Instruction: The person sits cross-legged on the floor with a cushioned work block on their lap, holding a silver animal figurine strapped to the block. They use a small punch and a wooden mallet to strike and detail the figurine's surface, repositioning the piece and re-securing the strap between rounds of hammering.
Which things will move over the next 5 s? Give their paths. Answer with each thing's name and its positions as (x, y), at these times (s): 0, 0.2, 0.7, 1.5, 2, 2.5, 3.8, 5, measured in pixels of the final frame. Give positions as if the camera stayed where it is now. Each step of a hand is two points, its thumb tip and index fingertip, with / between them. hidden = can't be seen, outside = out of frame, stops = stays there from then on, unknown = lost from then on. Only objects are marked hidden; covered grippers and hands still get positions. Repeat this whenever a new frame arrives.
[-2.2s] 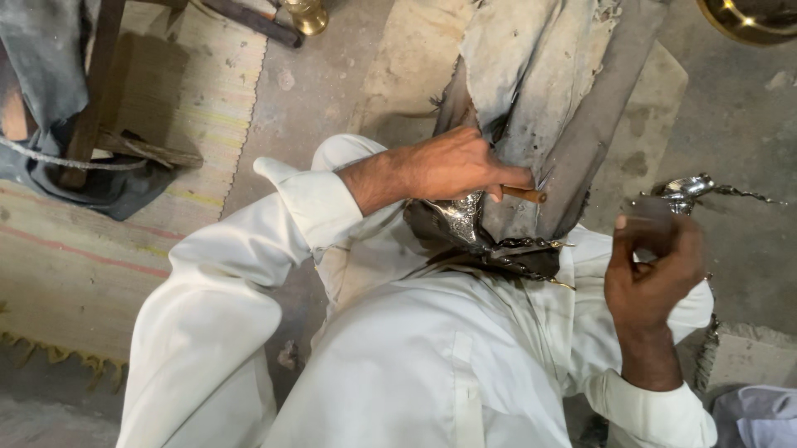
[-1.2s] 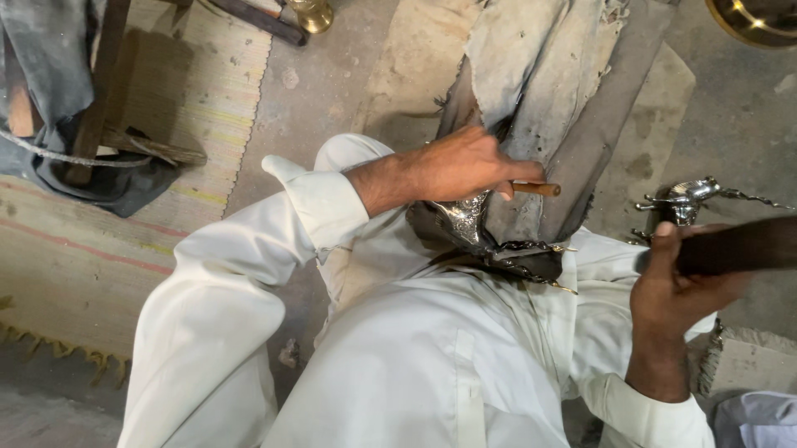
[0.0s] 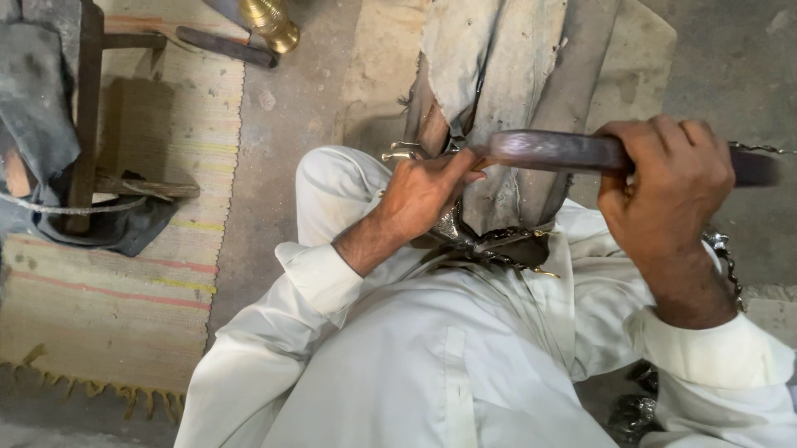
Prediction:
dark wooden mallet stick: (629, 157) (625, 146) (636, 152) (629, 155) (632, 162) (627, 147) (531, 308) (531, 308)
small wooden-handled punch: (481, 163) (485, 160) (481, 163) (481, 164) (475, 170) (487, 170) (382, 165) (389, 223)
silver horned antelope figurine: (448, 225) (448, 225) (448, 225) (448, 225) (448, 225) (448, 225) (448, 225) (445, 207)
grey cord strap: (504, 241) (504, 241) (504, 241) (504, 241) (504, 241) (504, 241) (502, 245) (469, 231)
left hand: (469, 179)/(477, 154) (471, 178)/(480, 152) (480, 178)/(483, 153) (475, 181)/(479, 155) (468, 186)/(477, 164) (474, 185)/(485, 161) (381, 139)/(385, 128) (404, 226)/(405, 205)
right hand: (624, 165)/(616, 144) (622, 157)/(617, 136) (634, 165)/(628, 146) (622, 165)/(628, 146) (620, 165)/(608, 149) (638, 168)/(635, 147) (552, 302)/(567, 267) (529, 262)/(559, 231)

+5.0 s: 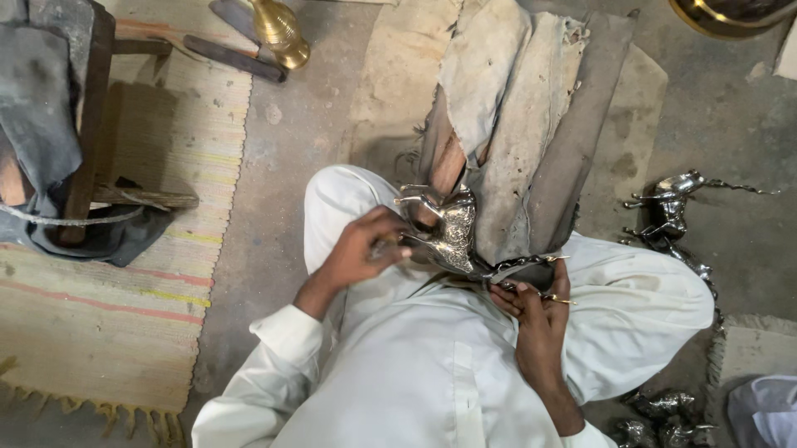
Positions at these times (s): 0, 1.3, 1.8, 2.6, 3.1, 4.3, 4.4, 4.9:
small wooden-handled punch: (390, 241) (415, 188) (404, 185) (411, 227) (416, 212) (434, 193) (443, 188) (443, 339)
silver horned antelope figurine: (455, 234) (497, 184) (495, 191) (474, 215) (472, 198) (511, 161) (527, 150) (482, 156)
grey cord strap: (508, 273) (508, 273) (508, 273) (538, 238) (562, 222) (499, 238) (499, 238) (471, 312)
left hand: (405, 245)/(407, 225) (420, 199)/(417, 184) (410, 191)/(408, 176) (426, 251)/(427, 215) (402, 221)/(422, 193) (450, 200)/(452, 169) (467, 212)/(451, 167) (447, 328)/(462, 316)
right hand: (525, 285)/(553, 256) (585, 223)/(560, 224) (590, 230)/(557, 230) (567, 229)/(563, 226) (616, 202)/(611, 196) (595, 200)/(630, 198) (603, 197)/(643, 199) (499, 244)/(505, 246)

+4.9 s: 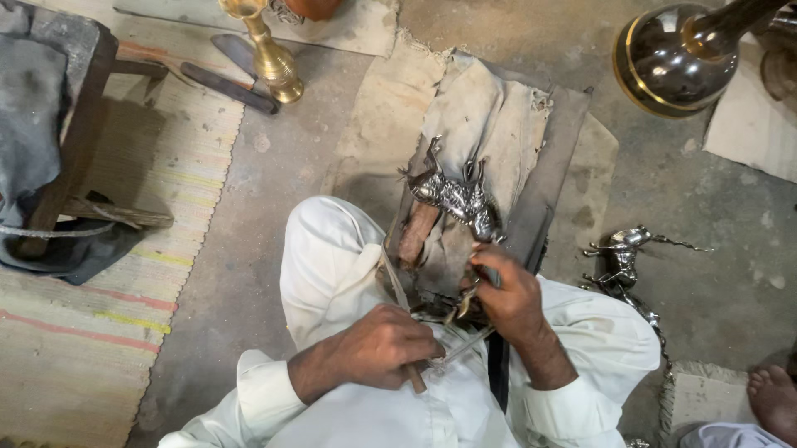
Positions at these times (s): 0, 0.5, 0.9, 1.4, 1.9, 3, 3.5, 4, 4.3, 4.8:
small wooden-handled punch: (413, 376) (420, 299) (413, 301) (403, 281) (429, 290) (325, 176) hidden hidden hidden (372, 169)
silver horned antelope figurine: (458, 199) (451, 207) (446, 206) (449, 196) (449, 196) (457, 218) stops
grey cord strap: (442, 348) (455, 297) (445, 289) (441, 282) (452, 277) (415, 235) (444, 251) (444, 247) (445, 246) (455, 253)
left hand: (418, 365)/(433, 353) (440, 311)/(428, 287) (419, 316)/(420, 293) (413, 294)/(407, 274) (431, 307)/(423, 284) (338, 176)/(341, 168) (419, 184)/(415, 166) (421, 195)/(405, 191) (424, 179)/(413, 191) (382, 168)/(388, 151)
right hand: (471, 283)/(476, 285) (493, 310)/(483, 316) (479, 259)/(487, 246) (438, 285)/(499, 231) (457, 277)/(499, 238) (501, 259)/(512, 243) (501, 267)/(514, 254) (503, 267)/(515, 253) (502, 265)/(514, 251) (516, 266)/(522, 254)

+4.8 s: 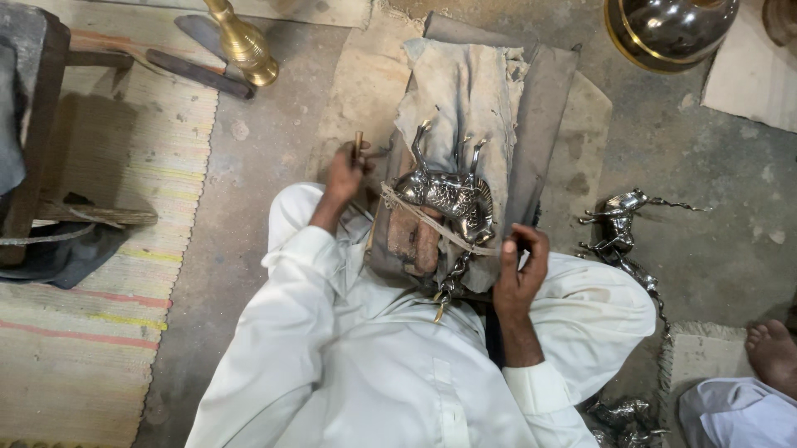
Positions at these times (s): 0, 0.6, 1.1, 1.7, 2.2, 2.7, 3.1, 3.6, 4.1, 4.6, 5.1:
dark wooden mallet stick: (493, 339) (505, 349) (600, 331) (569, 323) (568, 323) (567, 324) (567, 325) (571, 310) (537, 287) (547, 256) (603, 185)
small wooden-handled punch: (359, 149) (376, 172) (350, 147) hidden hidden hidden hidden (350, 164) (415, 180) (476, 187) (487, 197)
grey cord strap: (438, 229) (438, 229) (438, 229) (442, 227) (443, 230) (441, 231) (444, 230) (483, 250) stops
left hand: (369, 147)/(373, 130) (391, 185)/(391, 171) (359, 160)/(363, 140) (383, 155)/(382, 151) (400, 178)/(394, 177) (390, 163)/(392, 144) (392, 163)/(398, 139) (349, 151)/(341, 145) (429, 191)/(431, 175) (478, 212)/(475, 175) (487, 216)/(481, 191)
right hand: (510, 239)/(516, 227) (490, 313)/(516, 291) (599, 330)/(586, 320) (546, 317)/(549, 314) (545, 319)/(549, 314) (543, 319)/(549, 315) (544, 320)/(550, 315) (551, 309)/(551, 300) (521, 291)/(519, 275) (534, 270)/(527, 249) (579, 214)/(596, 194)

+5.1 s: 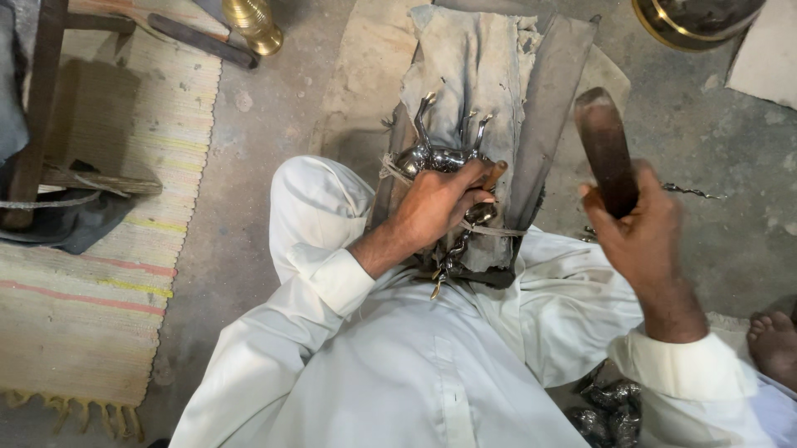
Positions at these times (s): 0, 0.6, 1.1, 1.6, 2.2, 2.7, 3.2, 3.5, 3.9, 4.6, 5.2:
dark wooden mallet stick: (613, 168) (631, 171) (631, 177) (626, 176) (633, 191) (592, 207) (621, 214) (614, 204) (620, 211) (604, 231) (626, 212)
small wooden-handled punch: (492, 177) (497, 177) (496, 180) (499, 178) (499, 183) (504, 187) stops
left hand: (491, 196)/(487, 170) (495, 197)/(489, 169) (496, 198)/(493, 174) (496, 199)/(496, 172) (484, 200)/(497, 173) (493, 204)/(504, 178) (492, 201)/(505, 174) (489, 202)/(506, 177) (483, 197)/(510, 178) (486, 199)/(510, 184) (476, 190)/(509, 176)
right hand: (586, 198)/(605, 177) (624, 196)/(621, 160) (624, 189)/(628, 165) (618, 190)/(636, 170) (624, 200)/(631, 185) (574, 221)/(596, 209) (610, 218)/(627, 198) (611, 221)/(627, 201) (603, 221)/(629, 208) (605, 244)/(621, 232) (609, 237)/(622, 217)

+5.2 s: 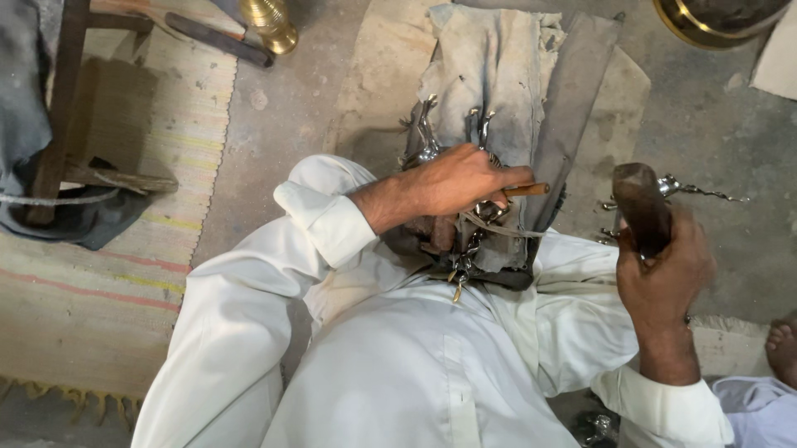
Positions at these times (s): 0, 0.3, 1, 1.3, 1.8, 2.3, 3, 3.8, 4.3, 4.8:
dark wooden mallet stick: (645, 214) (625, 234) (620, 222) (677, 223) (636, 232) (680, 236) (576, 245) (623, 193) (628, 195) (637, 200)
small wooden-handled punch: (523, 190) (520, 192) (520, 188) (523, 190) (523, 191) (522, 185) (490, 143) (516, 154) (512, 154) (508, 162)
left hand: (491, 190)/(525, 176) (487, 191)/(523, 179) (492, 189)/(527, 172) (497, 193)/(525, 178) (504, 198)/(526, 178) (508, 198)/(523, 173) (492, 168)/(495, 130) (493, 168)/(505, 146) (482, 172)/(506, 144) (486, 175)/(504, 150)
right hand: (626, 239)/(641, 220) (621, 239)/(636, 224) (617, 232)/(636, 222) (621, 232)/(642, 224) (610, 242)/(628, 226) (622, 238)/(639, 231) (557, 254)/(552, 234) (612, 207)/(628, 180) (621, 205)/(634, 192) (626, 210)/(639, 192)

